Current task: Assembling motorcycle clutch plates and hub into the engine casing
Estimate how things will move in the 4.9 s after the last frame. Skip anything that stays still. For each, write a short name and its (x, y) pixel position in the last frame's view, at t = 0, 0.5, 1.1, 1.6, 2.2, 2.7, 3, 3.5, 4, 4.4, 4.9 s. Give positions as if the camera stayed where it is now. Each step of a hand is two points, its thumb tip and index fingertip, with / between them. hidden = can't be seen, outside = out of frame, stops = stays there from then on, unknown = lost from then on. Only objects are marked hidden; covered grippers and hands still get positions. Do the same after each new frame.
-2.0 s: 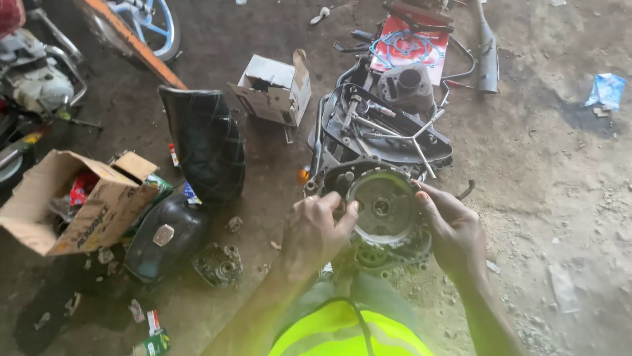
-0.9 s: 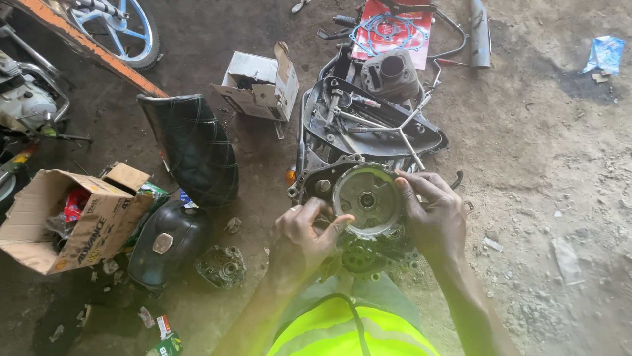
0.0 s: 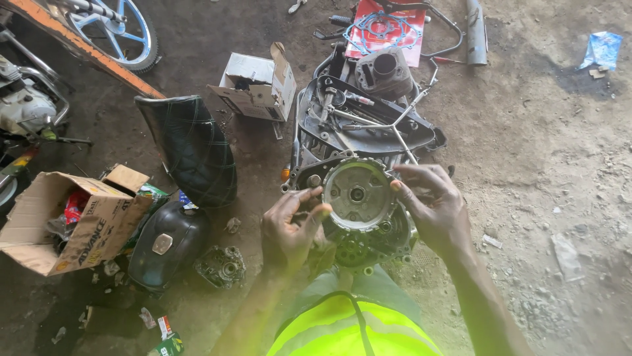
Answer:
dirty brown rag: (300, 220) (314, 234) (312, 231) (308, 230) (314, 226) (313, 223) (312, 223) (312, 221) hidden hidden hidden
left hand: (336, 210)/(323, 193) (344, 228)/(326, 191) (342, 227)/(322, 198) (334, 220)/(319, 202) (345, 224)/(324, 190) (343, 219)/(325, 192) (344, 221)/(324, 193) (343, 223)/(323, 193) (357, 272)/(332, 240) (342, 252)/(337, 237) (345, 250)/(335, 230)
right hand: (394, 185)/(395, 170) (395, 185)/(396, 176) (394, 185)/(394, 176) (396, 186)/(403, 155) (391, 172)/(387, 159) (391, 174)/(383, 163) (388, 176)/(381, 164) (390, 173)/(378, 166) (361, 223)/(372, 164) (355, 224)/(371, 162) (384, 215)/(376, 172)

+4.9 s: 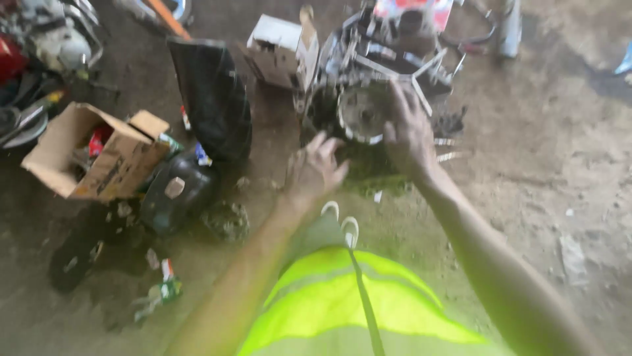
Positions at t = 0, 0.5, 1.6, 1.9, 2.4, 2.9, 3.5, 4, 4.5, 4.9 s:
dirty brown rag: hidden hidden hidden hidden hidden hidden (334, 187) (374, 232) (348, 248) (367, 289)
left hand: (349, 166)/(342, 148) (358, 167)/(343, 153) (361, 168)/(345, 154) (365, 166)/(340, 142) (364, 166)/(341, 145) (365, 167)/(342, 149) (319, 163)/(309, 155) (396, 228)/(394, 207) (369, 247)/(369, 208) (394, 298)/(397, 261)
right hand: (392, 127)/(389, 76) (390, 125)/(386, 75) (389, 125)/(392, 81) (397, 87)/(407, 48) (327, 128)/(345, 65) (334, 132)/(343, 74) (372, 167)/(348, 149) (380, 222)/(361, 225) (362, 230)/(331, 219) (383, 270)/(376, 269)

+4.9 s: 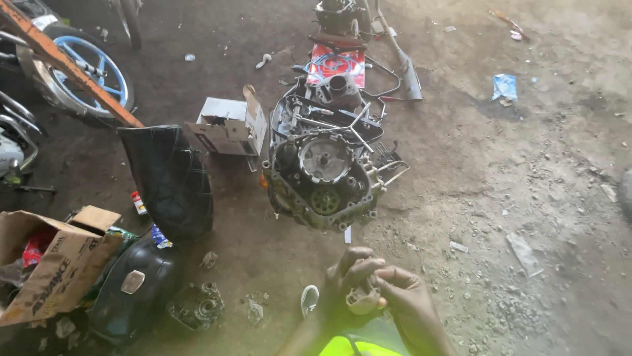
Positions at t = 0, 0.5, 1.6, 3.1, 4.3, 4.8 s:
round clutch hub with plates: hidden hidden (372, 177) (372, 177) (384, 172) (410, 181)
dirty brown rag: (362, 299) (485, 296) (532, 155) hidden hidden hidden
left hand: (387, 296)/(379, 263) (490, 291)/(485, 274) (543, 147)/(559, 132) (435, 172)/(435, 172) (423, 200)/(417, 193) (410, 189)/(408, 192)
right hand: (371, 280)/(364, 281) (540, 274)/(457, 254) (521, 160)/(507, 159) (405, 164)/(403, 165) (386, 169)/(385, 167) (411, 173)/(410, 176)

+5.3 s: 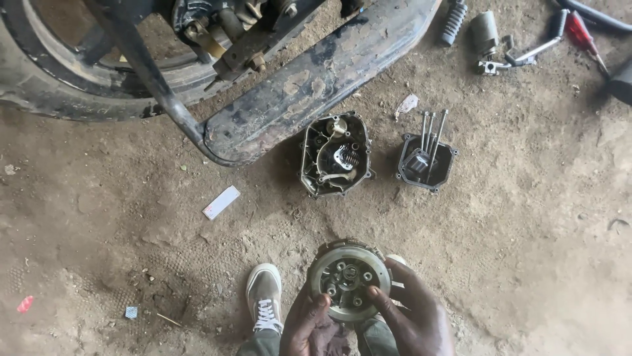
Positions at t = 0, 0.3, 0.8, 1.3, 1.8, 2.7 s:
round clutch hub with plates: (349, 280) (341, 280) (336, 275) (324, 268) (335, 274) (335, 277)
small metal washer: hidden hidden hidden hidden (345, 179) (337, 207)
dirty brown rag: (330, 339) (327, 343) (320, 330) (316, 325) (310, 319) (313, 330)
left hand: (321, 296)/(325, 260) (315, 296)/(312, 259) (309, 288)/(312, 287) (293, 284)/(308, 245) (307, 284)/(312, 248) (306, 291)/(308, 253)
right hand: (365, 291)/(386, 262) (367, 291)/(380, 257) (350, 175)/(343, 161) (338, 171)/(331, 166) (345, 184)/(347, 180) (335, 216)/(335, 199)

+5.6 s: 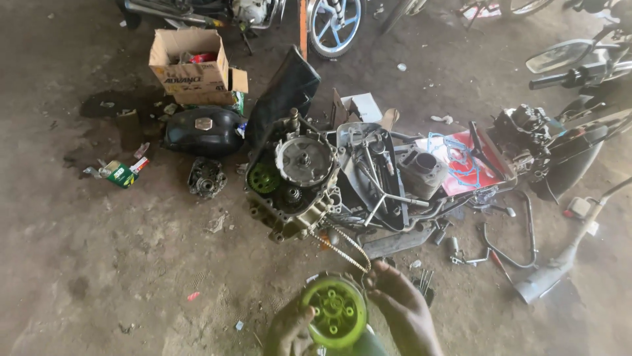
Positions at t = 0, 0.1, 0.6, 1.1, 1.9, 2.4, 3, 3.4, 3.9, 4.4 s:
round clutch hub with plates: (333, 311) (324, 302) (309, 267) (284, 238) (272, 243) (275, 239) (273, 199) (293, 205) (287, 205) (280, 206)
small metal washer: (369, 281) (370, 278) (367, 236) (330, 170) hidden hidden hidden hidden hidden hidden
dirty brown rag: hidden hidden (293, 311) (268, 282) (242, 284) (242, 279) (245, 250) (261, 251) (255, 248) (249, 250)
left hand: (304, 307)/(319, 285) (301, 302)/(315, 275) (286, 274)/(291, 269) (260, 241)/(265, 236) (233, 245)/(238, 246) (244, 222)/(246, 218) (254, 201)/(267, 203) (276, 204)/(283, 207) (274, 204)/(280, 209) (261, 198)/(267, 218)
right hand: (373, 295)/(371, 265) (368, 292)/(367, 259) (366, 249)/(361, 225) (324, 182)/(329, 164) (294, 158)/(301, 141) (296, 163)/(298, 144) (289, 198)/(293, 183) (299, 202)/(303, 194) (291, 199)/(291, 187) (286, 197)/(288, 196)

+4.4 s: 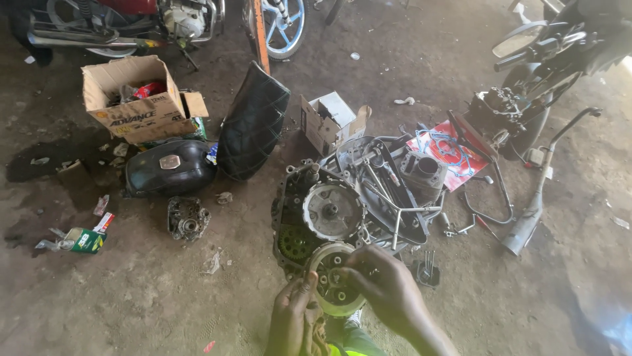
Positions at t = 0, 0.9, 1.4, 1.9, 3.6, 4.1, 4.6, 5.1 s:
round clutch hub with plates: (337, 279) (336, 271) (328, 272) (336, 272) (383, 295) (374, 291) (339, 272) (345, 248)
dirty brown rag: (318, 336) (318, 334) (317, 340) (311, 312) hidden hidden (309, 345) hidden
left hand: (313, 275)/(320, 290) (313, 281)/(314, 274) (304, 280)/(313, 273) (324, 291)/(322, 268) (342, 273)/(352, 243) (331, 280)/(343, 266) (314, 277)/(321, 265) (310, 250)/(301, 230)
right hand: (346, 273)/(344, 268) (340, 287)/(332, 288) (379, 259)/(363, 259) (365, 255)/(334, 251) (392, 300)/(385, 245) (394, 244)/(359, 254) (370, 255)/(346, 255) (374, 241)/(358, 247)

